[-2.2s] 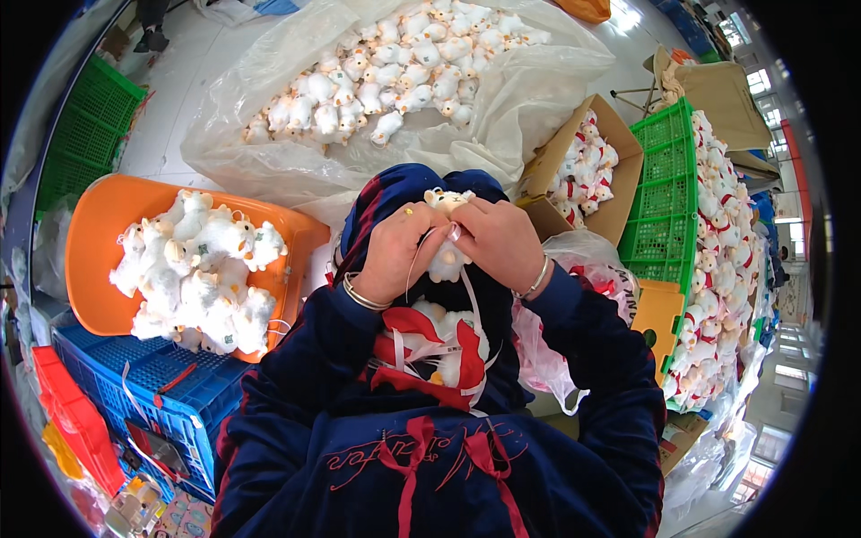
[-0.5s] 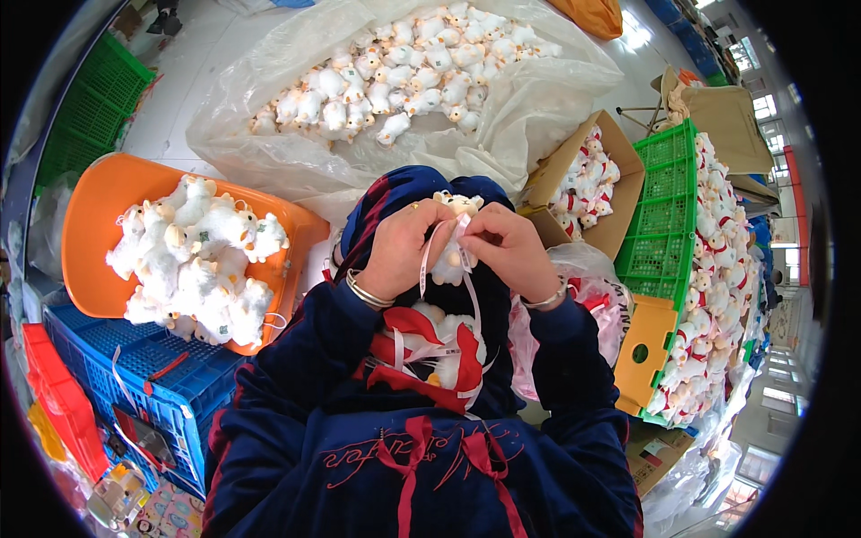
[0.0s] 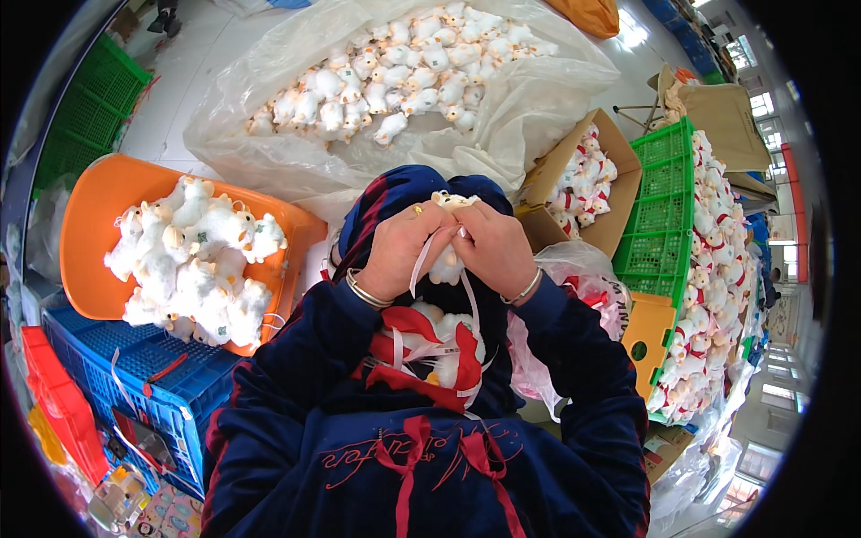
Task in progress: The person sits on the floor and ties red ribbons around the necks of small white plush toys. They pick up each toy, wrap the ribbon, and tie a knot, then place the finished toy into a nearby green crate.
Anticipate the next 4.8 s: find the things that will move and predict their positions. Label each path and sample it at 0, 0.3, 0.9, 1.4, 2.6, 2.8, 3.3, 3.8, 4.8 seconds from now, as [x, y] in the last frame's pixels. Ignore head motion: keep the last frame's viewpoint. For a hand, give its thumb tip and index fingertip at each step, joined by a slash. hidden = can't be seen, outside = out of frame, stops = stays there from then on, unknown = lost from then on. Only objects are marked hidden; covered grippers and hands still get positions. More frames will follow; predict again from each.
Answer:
left hand: [452, 233]/[448, 227] [448, 236]/[447, 232] [445, 236]/[444, 231] [448, 236]/[444, 234] [440, 242]/[437, 238] [441, 240]/[437, 236] [441, 245]/[442, 237] [438, 253]/[446, 251] [460, 244]/[456, 242]
right hand: [455, 231]/[457, 219] [471, 234]/[472, 228] [472, 232]/[466, 228] [490, 209]/[494, 207] [461, 222]/[464, 221] [457, 238]/[465, 229] [457, 246]/[466, 232] [455, 248]/[462, 235] [471, 237]/[475, 238]

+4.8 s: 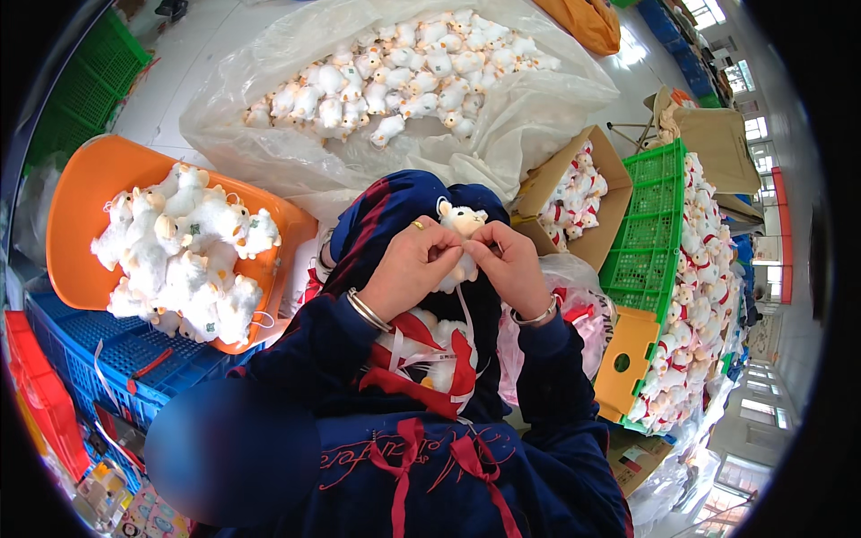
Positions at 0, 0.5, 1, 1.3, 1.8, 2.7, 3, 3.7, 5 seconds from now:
red and pale pink ribbon: [463, 245] [469, 245] [476, 244] [480, 248] [481, 250] [483, 254] [483, 250] [478, 251] [476, 253]
left hand: [458, 252]/[455, 249] [467, 253]/[469, 243] [473, 251]/[471, 246] [474, 252]/[471, 249] [474, 257]/[470, 256] [476, 258]/[474, 254] [476, 260]/[477, 254] [473, 267]/[476, 261] [469, 250]/[467, 252]
right hand: [469, 245]/[472, 246] [475, 244]/[478, 250] [482, 240]/[483, 246] [497, 240]/[496, 246] [495, 254]/[493, 262] [484, 261]/[479, 245] [490, 250]/[488, 245] [481, 240]/[486, 241] [481, 258]/[481, 253]

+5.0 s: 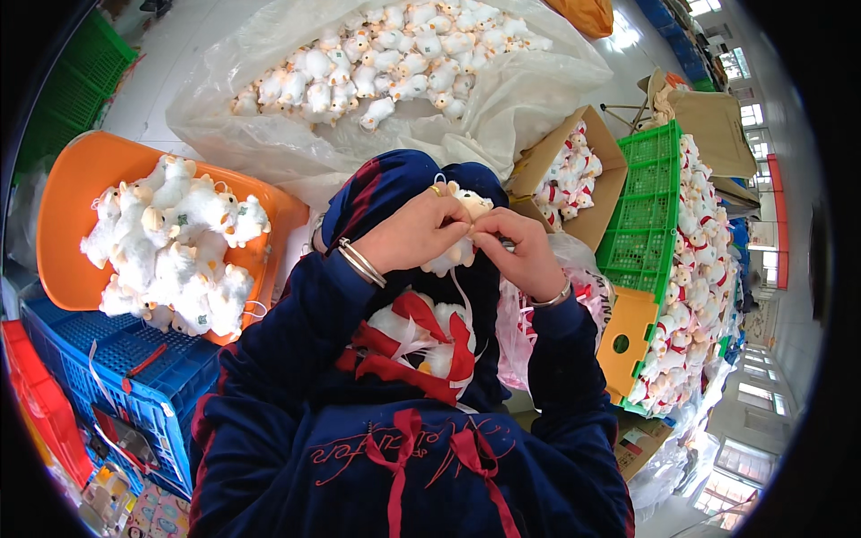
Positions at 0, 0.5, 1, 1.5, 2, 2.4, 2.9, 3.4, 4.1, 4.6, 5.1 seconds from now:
left hand: [464, 230]/[461, 232] [464, 226]/[462, 226] [460, 232]/[459, 232] [458, 234]/[457, 232] [457, 237]/[458, 231] [455, 238]/[456, 230] [458, 238]/[450, 230] [448, 238]/[450, 230] [444, 238]/[446, 225] [453, 242]/[452, 231] [451, 238]/[452, 229]

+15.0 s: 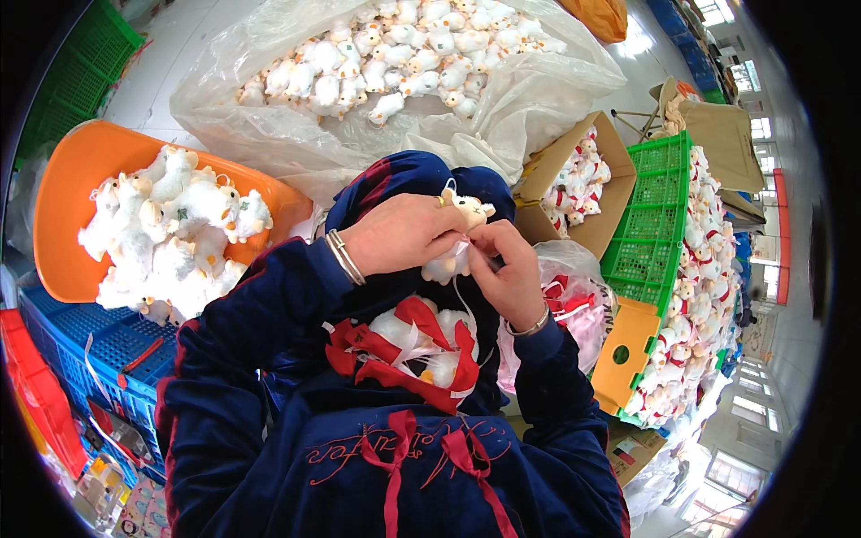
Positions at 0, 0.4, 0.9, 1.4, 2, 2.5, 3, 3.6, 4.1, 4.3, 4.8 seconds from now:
red and pale pink ribbon: [464, 243] [468, 236] [467, 237] [467, 237] [476, 236] [483, 238] [475, 238] [480, 241] stops
left hand: [454, 238]/[456, 228] [444, 262]/[442, 246] [454, 254]/[451, 246] [459, 245]/[456, 239] [470, 245]/[472, 237] [468, 243]/[470, 237] [463, 244]/[466, 237] [463, 249]/[466, 242] [469, 248]/[479, 241] stops
right hand: [472, 250]/[475, 236] [506, 248]/[507, 230] [465, 248]/[472, 240] [475, 243]/[474, 242] [485, 235]/[481, 232] [495, 245]/[493, 237] [483, 241]/[478, 236] [490, 229]/[488, 232] stops

